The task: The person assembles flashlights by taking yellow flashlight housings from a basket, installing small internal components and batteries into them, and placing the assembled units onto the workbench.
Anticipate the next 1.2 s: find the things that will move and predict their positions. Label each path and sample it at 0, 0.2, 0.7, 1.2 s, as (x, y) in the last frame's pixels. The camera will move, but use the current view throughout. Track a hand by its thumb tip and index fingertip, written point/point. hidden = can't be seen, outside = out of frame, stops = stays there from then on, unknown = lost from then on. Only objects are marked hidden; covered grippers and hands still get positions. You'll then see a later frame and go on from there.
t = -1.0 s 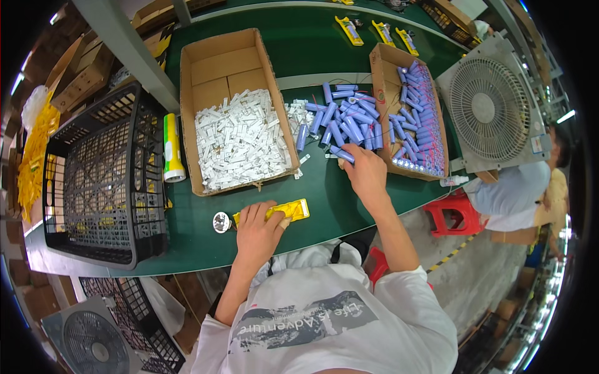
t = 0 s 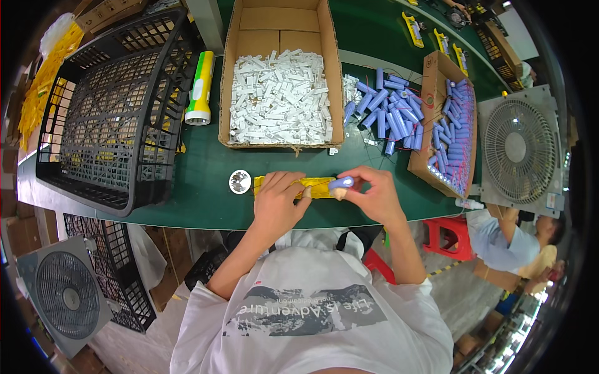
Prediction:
blue cylindrical battery with wires: (342, 183) (321, 188) (308, 189) (308, 187)
left hand: (305, 190)/(301, 191) (305, 191)/(301, 190) (290, 193)/(290, 188) (288, 195)/(287, 189)
right hand: (337, 193)/(340, 180) (323, 197)/(320, 181) (316, 197)/(309, 184) (316, 200)/(304, 188)

